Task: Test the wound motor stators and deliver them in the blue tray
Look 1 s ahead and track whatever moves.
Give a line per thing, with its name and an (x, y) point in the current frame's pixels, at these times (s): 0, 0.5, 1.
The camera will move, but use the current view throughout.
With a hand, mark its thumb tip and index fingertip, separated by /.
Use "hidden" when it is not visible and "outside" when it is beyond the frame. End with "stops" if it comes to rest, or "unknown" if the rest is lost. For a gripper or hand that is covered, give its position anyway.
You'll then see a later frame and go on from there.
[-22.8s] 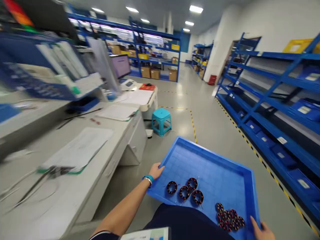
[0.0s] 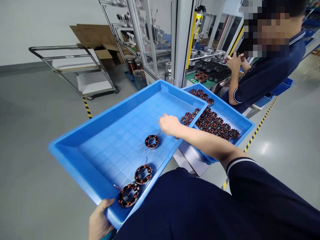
right hand: (160, 122)/(162, 123) (160, 129)/(156, 125) (157, 125)/(159, 116)

